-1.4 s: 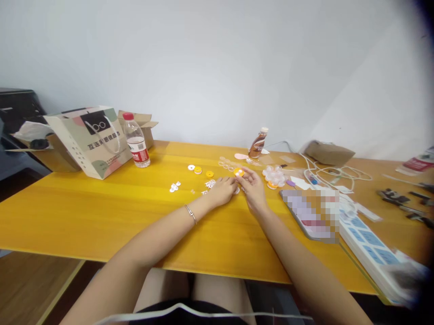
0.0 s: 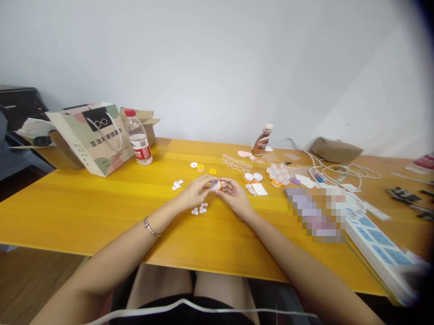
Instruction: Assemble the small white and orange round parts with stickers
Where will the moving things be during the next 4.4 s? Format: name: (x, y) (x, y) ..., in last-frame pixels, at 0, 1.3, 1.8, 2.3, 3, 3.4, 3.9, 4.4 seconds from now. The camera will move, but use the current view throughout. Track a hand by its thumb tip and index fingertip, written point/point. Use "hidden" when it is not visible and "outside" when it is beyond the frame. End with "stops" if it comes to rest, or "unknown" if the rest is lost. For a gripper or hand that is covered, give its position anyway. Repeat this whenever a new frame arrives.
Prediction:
white round plastic cap: (216, 185) (213, 193) (214, 192) (213, 194) (213, 191) (214, 192) (219, 206) (221, 214)
left hand: (213, 190)/(221, 181) (212, 195)/(218, 189) (213, 194)/(218, 193) (212, 196)/(218, 192) (211, 194)/(216, 189) (212, 196)/(218, 189) (217, 213)/(222, 206) (211, 191)/(213, 190)
right hand: (217, 192)/(219, 181) (214, 199)/(211, 188) (216, 199)/(211, 192) (215, 201)/(211, 191) (214, 198)/(212, 189) (214, 199)/(214, 190) (229, 194)/(229, 183) (244, 181)/(243, 180)

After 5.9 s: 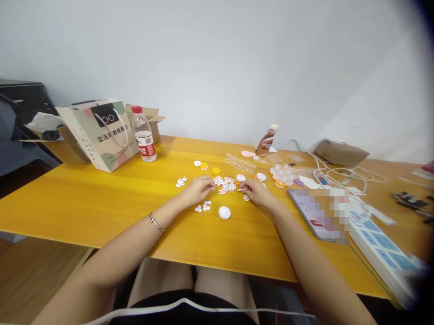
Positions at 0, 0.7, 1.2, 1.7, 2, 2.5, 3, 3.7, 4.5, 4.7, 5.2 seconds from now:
small printed round sticker: (240, 190) (220, 189) (219, 190) (219, 190) (219, 190) (223, 188) (228, 182) (224, 187) (221, 190) stops
left hand: (214, 188)/(215, 190) (219, 190)/(217, 185) (217, 190)/(220, 187) (218, 189)/(220, 187) (218, 190)/(218, 189) (220, 187)/(223, 183) (219, 196)/(223, 196) (209, 191)/(217, 188) (217, 189)/(218, 186) (220, 190)/(221, 187) (220, 188)/(223, 184)
right hand: (243, 190)/(241, 191) (222, 190)/(220, 191) (221, 190)/(219, 192) (219, 195)/(217, 193) (219, 195)/(217, 194) (226, 189)/(226, 187) (229, 183)/(231, 180) (225, 190)/(225, 183) (223, 189)/(222, 186) stops

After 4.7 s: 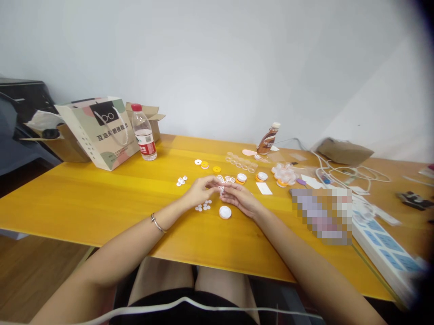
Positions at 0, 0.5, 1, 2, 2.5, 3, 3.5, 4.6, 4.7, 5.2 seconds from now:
white round plastic cap: (225, 212) (225, 212) (225, 212) (225, 212) (225, 212) (224, 205) (224, 205) (224, 203) stops
small printed round sticker: (221, 190) (221, 189) (221, 188) (222, 185) (221, 183) (225, 198) stops
clear plastic dome lid: hidden hidden hidden hidden hidden hidden hidden (233, 159) (231, 160) (221, 177)
left hand: (221, 189)/(222, 187) (221, 187)/(224, 183) (220, 186)/(224, 184) (222, 187)/(223, 180) (220, 186)/(222, 178) (225, 198)/(229, 196) (226, 202)/(230, 202) (228, 160)/(235, 156) (227, 161)/(233, 159) (222, 179)/(226, 173)
right hand: (223, 188)/(222, 185) (224, 187)/(222, 184) (224, 187)/(221, 183) (222, 191)/(223, 182) (224, 195)/(226, 187) (223, 210)/(222, 202) stops

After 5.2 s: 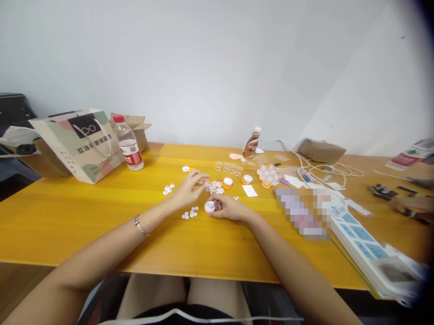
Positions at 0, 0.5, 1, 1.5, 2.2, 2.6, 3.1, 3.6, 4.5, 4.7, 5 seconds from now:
white round plastic cap: (210, 207) (210, 207) (208, 205) (207, 197) (206, 197) (203, 200) (205, 199) (204, 198) (205, 196) (206, 200) (204, 197)
clear plastic dome lid: (205, 183) (206, 194) (207, 201) (206, 192) (204, 192) stops
left hand: (207, 185)/(211, 178) (209, 201)/(211, 192) (208, 202)/(212, 195) (204, 195)/(205, 186) (203, 193)/(203, 187) (200, 191)/(203, 187) (200, 192)/(203, 189) stops
right hand: (211, 215)/(208, 207) (211, 213)/(211, 207) (208, 211)/(208, 207) (207, 202)/(202, 195) (205, 199)/(200, 196) (207, 197)/(201, 200) (204, 202)/(199, 198) (203, 203)/(198, 197) (203, 201)/(199, 192) (205, 203)/(199, 199) (203, 201)/(200, 190)

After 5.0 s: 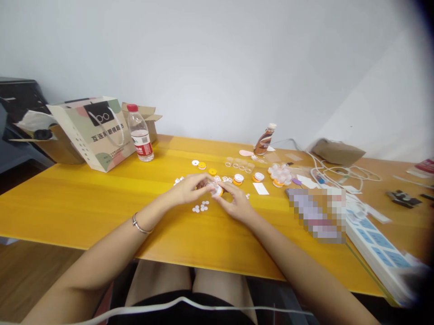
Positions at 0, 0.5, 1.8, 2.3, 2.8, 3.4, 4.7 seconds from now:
white round plastic cap: (217, 191) (216, 189) (222, 190) (273, 178) (273, 176) hidden hidden
clear plastic dome lid: (214, 188) (214, 186) (222, 186) (272, 173) (272, 172) hidden hidden
small white round part: hidden hidden (182, 179) (182, 179) (183, 178) (183, 177) (215, 205)
left hand: (213, 188)/(215, 185) (214, 190)/(220, 179) (221, 198)/(222, 184) (215, 191)/(217, 182) (191, 170)/(195, 168) (184, 175)/(181, 176) (201, 167)/(201, 168)
right hand: (215, 195)/(212, 184) (215, 193)/(209, 185) (219, 192)/(217, 186) (266, 177)/(274, 176) (269, 176)/(276, 170) (262, 173)/(265, 171) (276, 166)/(270, 168)

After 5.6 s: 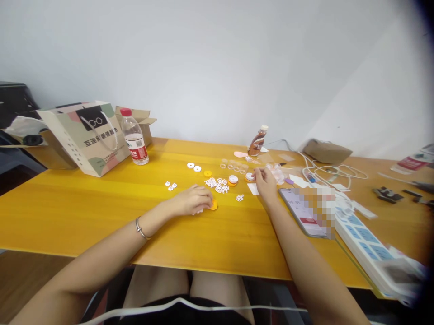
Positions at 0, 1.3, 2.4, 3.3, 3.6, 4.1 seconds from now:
left hand: (208, 206)/(211, 208) (210, 200)/(213, 203) (191, 188)/(192, 190) (209, 195)/(208, 197) (210, 196)/(209, 198) (210, 199)/(209, 200)
right hand: (256, 168)/(255, 172) (235, 177)/(234, 180) (217, 206)/(217, 199) (211, 204)/(210, 197) stops

